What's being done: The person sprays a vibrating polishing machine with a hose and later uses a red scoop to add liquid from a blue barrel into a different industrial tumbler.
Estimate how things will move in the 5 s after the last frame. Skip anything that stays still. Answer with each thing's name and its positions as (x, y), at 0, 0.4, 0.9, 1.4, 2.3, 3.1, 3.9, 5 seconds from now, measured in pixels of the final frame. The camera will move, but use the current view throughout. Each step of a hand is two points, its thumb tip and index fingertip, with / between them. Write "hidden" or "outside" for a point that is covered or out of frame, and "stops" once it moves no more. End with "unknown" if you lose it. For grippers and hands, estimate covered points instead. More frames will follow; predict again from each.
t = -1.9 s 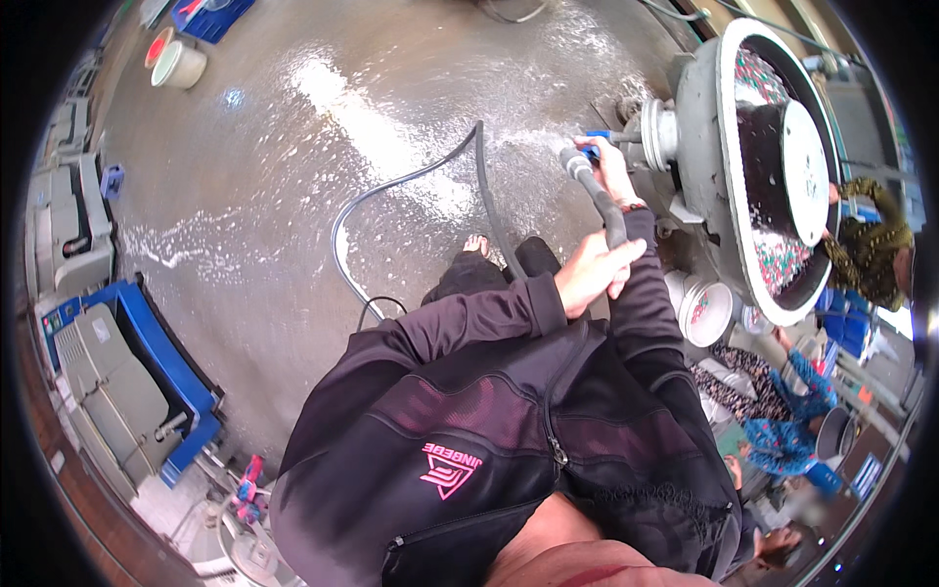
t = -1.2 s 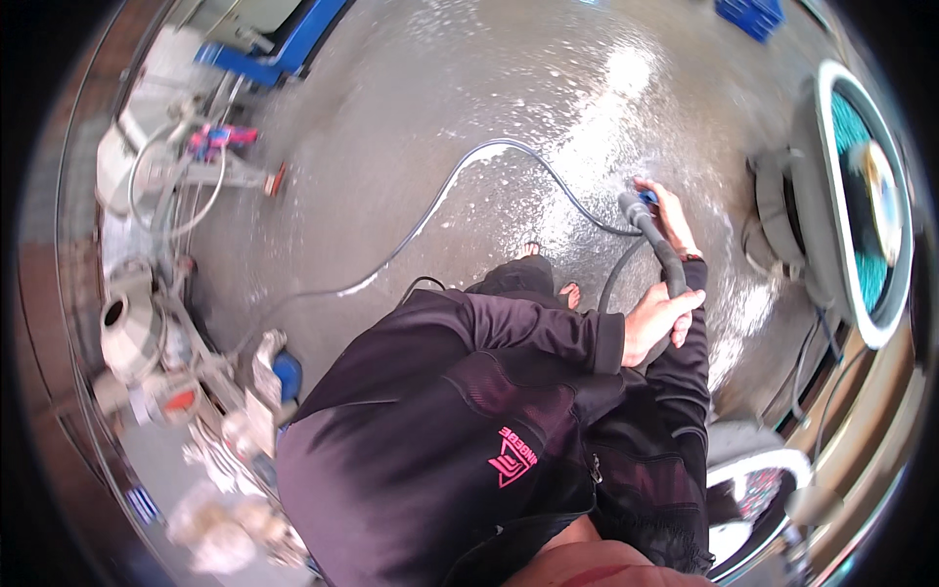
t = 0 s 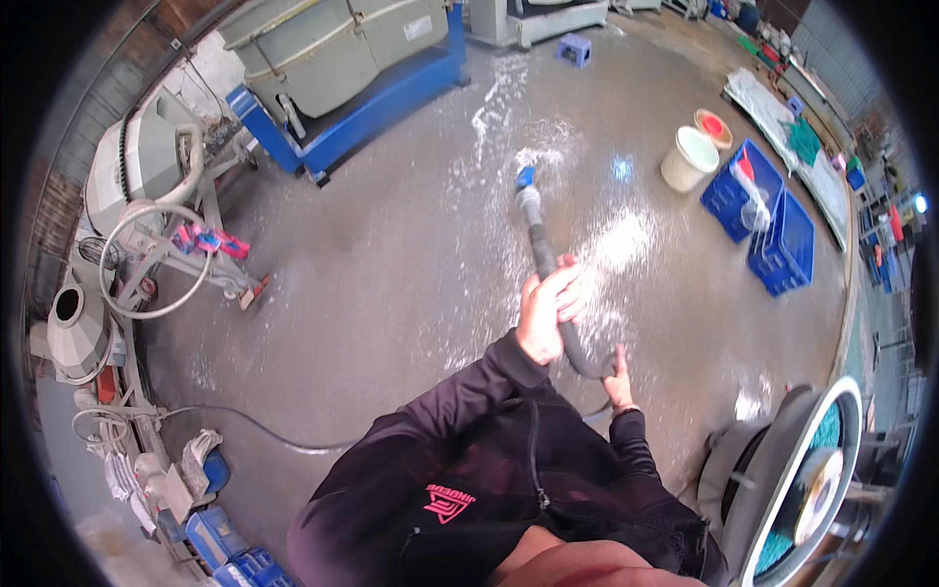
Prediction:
grey water hose with blue valve nozzle: (540, 242) (550, 150) (542, 89) (523, 54) (528, 26) (564, 34) (611, 71) (395, 30)
left hand: (575, 267)/(578, 262) (585, 145)/(586, 144) (553, 73)/(555, 75) (536, 36)/(537, 39) (532, 7)/(542, 12) (559, 5)/(566, 8) (610, 24)/(602, 22) (398, 17)/(400, 17)
right hand: (602, 374)/(618, 346) (600, 159)/(597, 157) (541, 51)/(537, 35) (524, 27)/(522, 24) (527, 19)/(524, 20) (573, 16)/(573, 17) (632, 67)/(633, 76) (370, 49)/(363, 62)

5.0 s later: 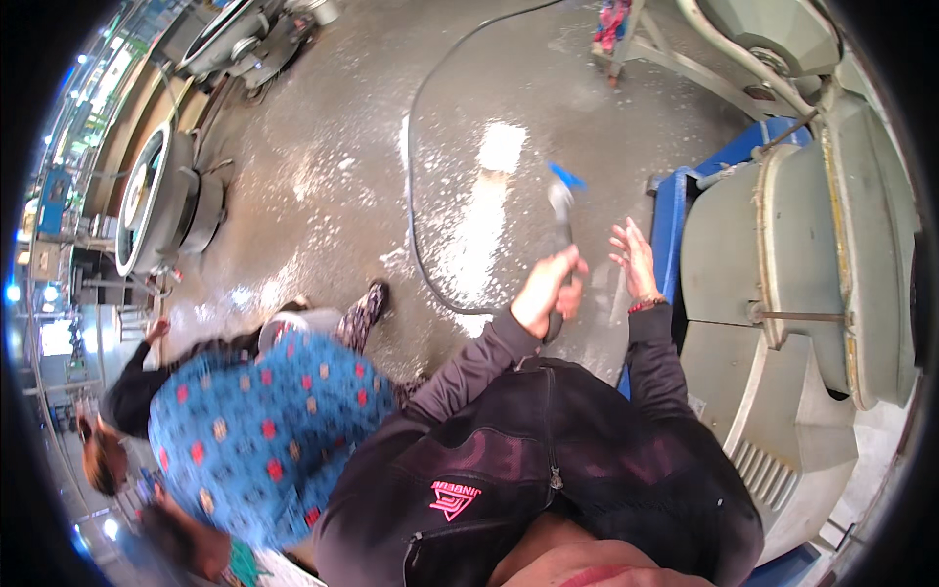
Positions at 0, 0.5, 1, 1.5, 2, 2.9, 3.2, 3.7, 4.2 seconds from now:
grey water hose with blue valve nozzle: (563, 235) (709, 72) hidden outside (609, 174) stops
left hand: (574, 251)/(584, 271) (707, 25)/(723, 53) outside (451, 72)/(444, 81) (527, 137)/(525, 145) (438, 403)/(436, 408) (500, 425)/(506, 420) (493, 490)/(499, 485) outside
right hand: (627, 229)/(627, 220) (636, 136)/(653, 106) outside outside (552, 51)/(553, 55) (388, 196)/(390, 196) (332, 331)/(333, 326) (344, 498)/(350, 498) (354, 531)/(358, 528)

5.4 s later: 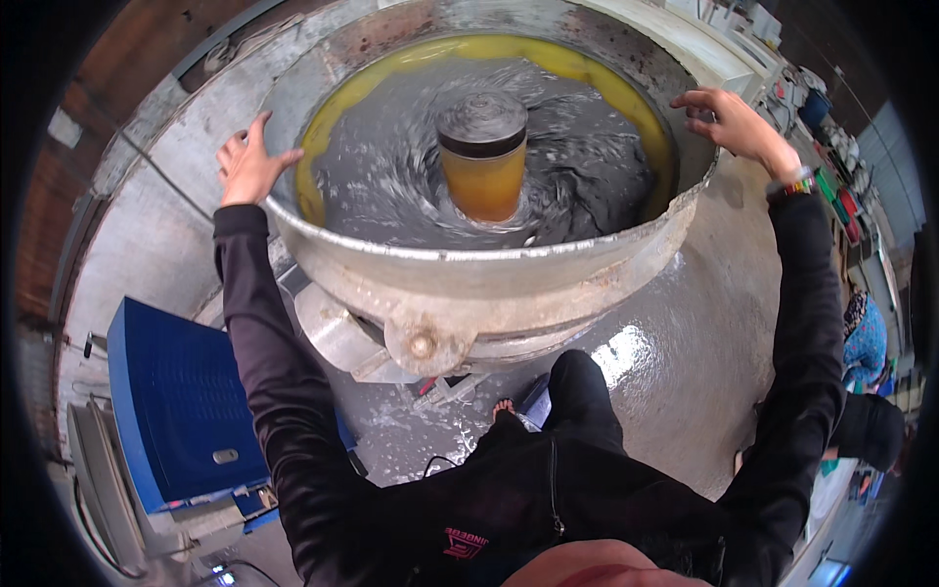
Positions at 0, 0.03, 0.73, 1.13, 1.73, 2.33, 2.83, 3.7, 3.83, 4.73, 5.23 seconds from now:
small silver metal buckles: hidden hidden hidden hidden (605, 183) (603, 113) (624, 84) (633, 109) (637, 109) (642, 105) (648, 110)
left hand: (295, 153)/(266, 111) (293, 162)/(268, 114) (275, 198)/(273, 159) (268, 198)/(286, 169) (263, 197)/(284, 167) (262, 196)/(282, 166) (260, 196)/(281, 167) (260, 199)/(280, 170) (264, 200)/(282, 169) stops
right hand: (699, 124)/(682, 100) (693, 124)/(675, 100) (628, 164)/(584, 138) (611, 191)/(592, 160) (603, 183)/(602, 187) (603, 93)/(594, 98) (639, 87)/(631, 84) (650, 98)/(622, 85) (648, 97)/(622, 94) (661, 77)/(629, 89) (658, 113)/(632, 84)

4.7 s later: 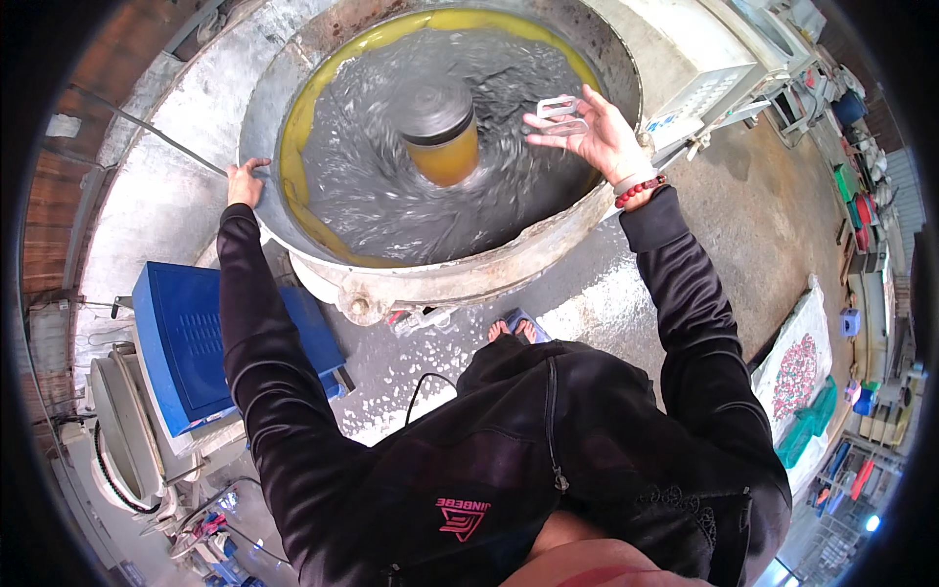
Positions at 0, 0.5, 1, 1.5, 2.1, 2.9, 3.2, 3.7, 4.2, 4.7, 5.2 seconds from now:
small silver metal buckles: (560, 114) (562, 122) (563, 125) (573, 114) (549, 76) (586, 97) (581, 132) (573, 125) (549, 131) (525, 106) (503, 174)
left hand: (260, 183)/(266, 160) (260, 184)/(265, 158) (260, 183)/(265, 157) (258, 185)/(264, 160) (503, 111)/(506, 120) (577, 122)/(578, 114) (566, 142)/(573, 147) (563, 169)/(560, 83) (541, 168)/(555, 95) (515, 146)/(499, 84) (419, 149)/(404, 116)
right hand: (587, 86)/(551, 97) (570, 126)/(551, 95) (577, 95)/(558, 90) (595, 93)/(566, 84) (580, 72)/(584, 36) (609, 114)/(587, 94) (601, 133)/(569, 123) (574, 135)/(568, 114) (552, 135)/(548, 113) (536, 128)/(536, 91) (523, 185)/(503, 159)

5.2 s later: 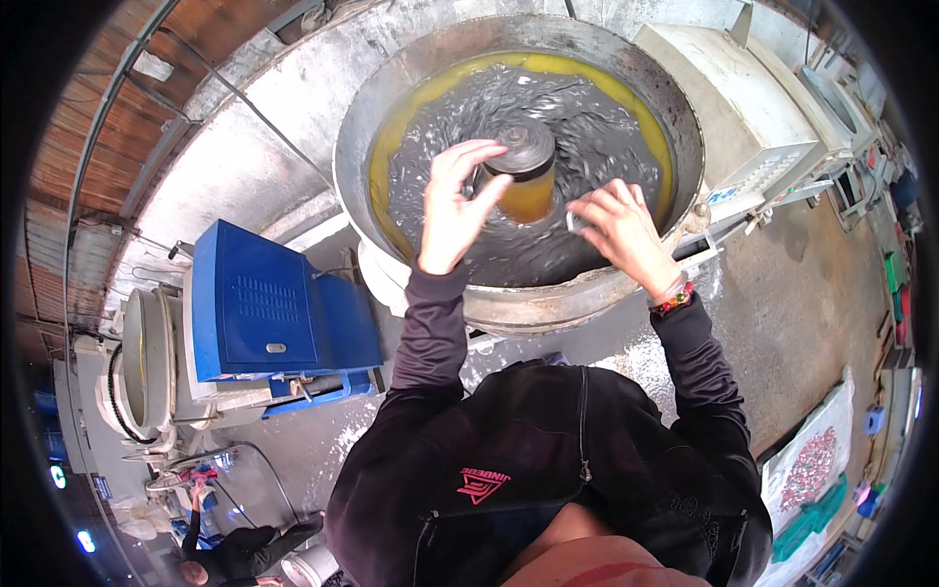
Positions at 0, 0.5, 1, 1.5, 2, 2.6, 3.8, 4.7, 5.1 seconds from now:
left hand: (507, 184)/(500, 152) (411, 213)/(400, 199) (408, 240)/(402, 223) (385, 183)/(376, 168) (788, 271)/(799, 247) (808, 331)/(817, 313) (721, 418)/(724, 403) (737, 437)/(739, 424) (730, 515)/(721, 510)
right hand: (588, 233)/(576, 207) (594, 209)/(601, 193) (607, 195)/(607, 210) (773, 427)/(775, 384) (641, 481)/(643, 472) (476, 529)/(480, 518) (620, 538)/(613, 533) (666, 534)/(655, 535) (611, 576)/(604, 571)

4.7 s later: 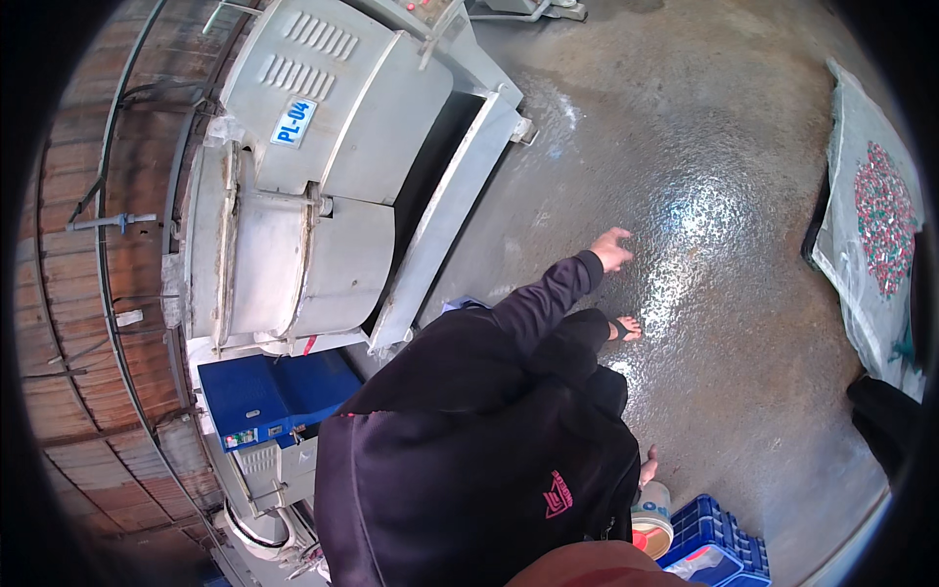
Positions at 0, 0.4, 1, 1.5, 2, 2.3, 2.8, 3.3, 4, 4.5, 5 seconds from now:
red plastic scoop: (640, 540) (640, 540) (640, 540) (632, 507) (654, 521) (626, 535) outside (657, 551) (681, 579) outside outside
left hand: (631, 259)/(628, 238) (715, 396)/(705, 388) (628, 552)/(638, 539) (643, 505)/(655, 498) (649, 513)/(669, 512) (631, 527)/(649, 527) (552, 581)/outside (651, 545)/(648, 543) (677, 573)/(676, 571) outside outside
right hand: (654, 450)/(650, 454) (583, 530)/(583, 522) (462, 472)/(459, 466) (464, 415)/(467, 406) (510, 488)/(512, 477) (535, 523)/(544, 515) (520, 533)/(526, 532) (452, 541)/(448, 529) (388, 499)/(387, 491) (453, 563)/(452, 559) (390, 494)/(390, 489)

